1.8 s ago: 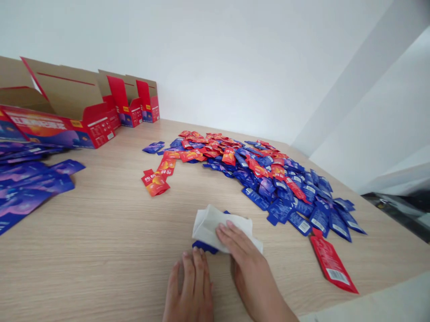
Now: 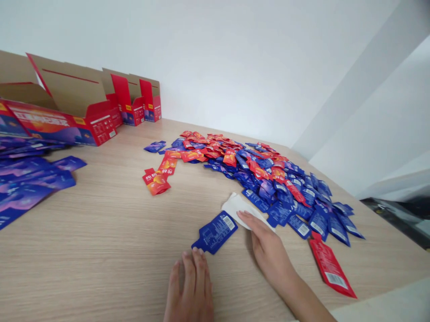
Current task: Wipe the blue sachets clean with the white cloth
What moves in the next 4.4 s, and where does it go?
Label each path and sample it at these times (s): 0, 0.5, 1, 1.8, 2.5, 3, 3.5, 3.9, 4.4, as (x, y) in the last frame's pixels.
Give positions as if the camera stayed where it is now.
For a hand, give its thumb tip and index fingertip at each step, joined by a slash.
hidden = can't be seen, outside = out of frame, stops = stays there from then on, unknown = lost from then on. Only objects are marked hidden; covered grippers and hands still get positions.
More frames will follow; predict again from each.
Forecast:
white cloth: (246, 213) (247, 215) (241, 210) (223, 223) (240, 209) (242, 208) (241, 211) stops
blue sachet: (216, 233) (215, 230) (214, 230) (207, 242) (213, 230) (213, 230) (214, 231) (220, 227) (182, 214)
left hand: (205, 278)/(202, 255) (205, 279)/(203, 255) (205, 276)/(202, 255) (204, 276)/(202, 255) (205, 274)/(203, 255) (206, 273)/(202, 255) (201, 273)/(202, 254) (209, 240)/(212, 223) (164, 221)/(172, 217)
right hand: (254, 233)/(236, 214) (258, 235)/(239, 215) (254, 229)/(235, 211) (242, 242)/(216, 225) (248, 226)/(231, 210) (251, 227)/(233, 209) (251, 227)/(235, 209) (254, 227)/(239, 212) (255, 224)/(242, 214)

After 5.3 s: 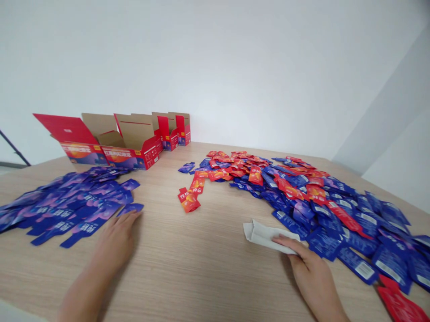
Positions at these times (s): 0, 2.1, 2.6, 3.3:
blue sachet: (130, 210) (149, 197) stops
blue sachet: (290, 224) (290, 224) (285, 217) (282, 228)
left hand: (125, 226)/(141, 213) (204, 250)/(202, 242) (215, 259)/(213, 258) (223, 271)/(227, 255)
right hand: (290, 252)/(274, 240) (298, 231)/(287, 225) (295, 229)/(291, 224) (289, 237)/(280, 233)

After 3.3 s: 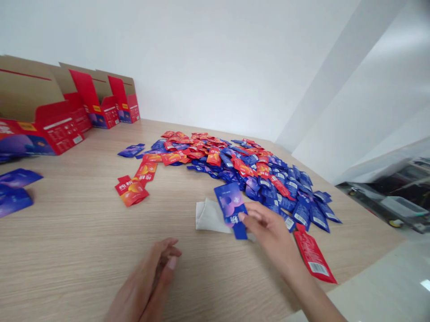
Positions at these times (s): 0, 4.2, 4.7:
white cloth: (218, 218) (241, 238) (234, 238)
right hand: (238, 213)/(232, 210) (239, 254)/(226, 235) (236, 256)/(221, 237)

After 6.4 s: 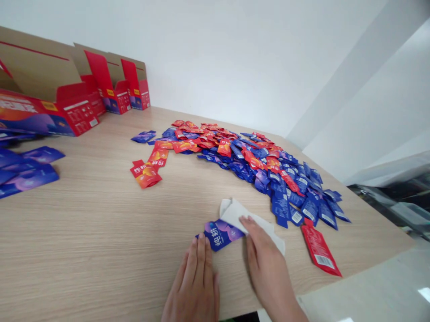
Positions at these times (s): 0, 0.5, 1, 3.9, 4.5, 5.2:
white cloth: (251, 224) (261, 225) (252, 218) (233, 230) (222, 230) (243, 220)
right hand: (246, 239)/(235, 221) (250, 237)/(240, 219) (250, 237)/(243, 217) (229, 247)/(216, 231) (231, 246)/(212, 231) (243, 234)/(231, 217)

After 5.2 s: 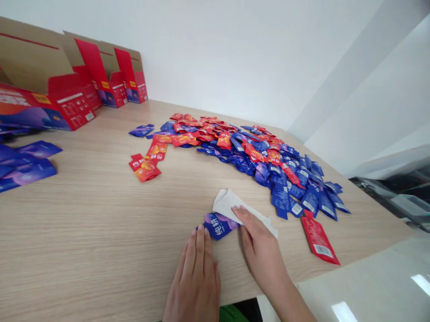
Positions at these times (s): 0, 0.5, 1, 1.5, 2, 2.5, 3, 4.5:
white cloth: (243, 212) (229, 217) (228, 219) (227, 222) (232, 217) (237, 215) (259, 209) (246, 200)
blue sachet: (220, 224) (218, 232) (220, 233) (231, 207) (214, 232) (215, 229) (223, 219) (223, 219)
right hand: (244, 225)/(231, 209) (236, 234)/(217, 217) (235, 238)/(215, 222) (233, 238)/(215, 225) (237, 235)/(222, 223) (241, 230)/(226, 220) (251, 221)/(240, 209) (248, 215)/(235, 203)

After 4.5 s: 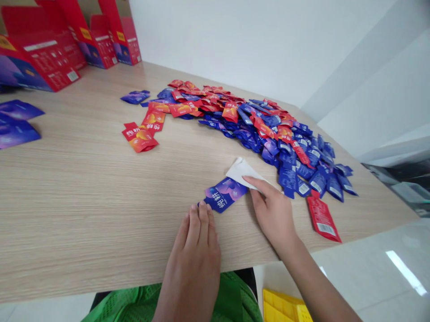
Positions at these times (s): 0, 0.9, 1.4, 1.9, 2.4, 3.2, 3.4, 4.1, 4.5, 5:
white cloth: (251, 176) (257, 177) (265, 179) (262, 180) (241, 193) (230, 195) (220, 195) (222, 204) (248, 195) (245, 194)
blue sachet: (224, 194) (226, 194) (228, 190) (220, 207) (228, 211) (213, 209) (212, 213) (218, 207) stops
left hand: (211, 243)/(210, 212) (209, 241)/(210, 211) (215, 202)/(217, 190) (202, 209)/(204, 200) (210, 237)/(228, 212) (196, 246)/(207, 216) (198, 244)/(210, 215) (201, 244)/(207, 215) (200, 248)/(209, 212) (198, 254)/(206, 217)
right hand: (252, 191)/(238, 179) (256, 192)/(243, 180) (267, 191)/(256, 181) (270, 191)/(262, 180) (255, 208)/(243, 194) (236, 217)/(227, 197) (226, 218)/(215, 196) (227, 222)/(215, 199) (245, 211)/(238, 193) (243, 212)/(236, 194)

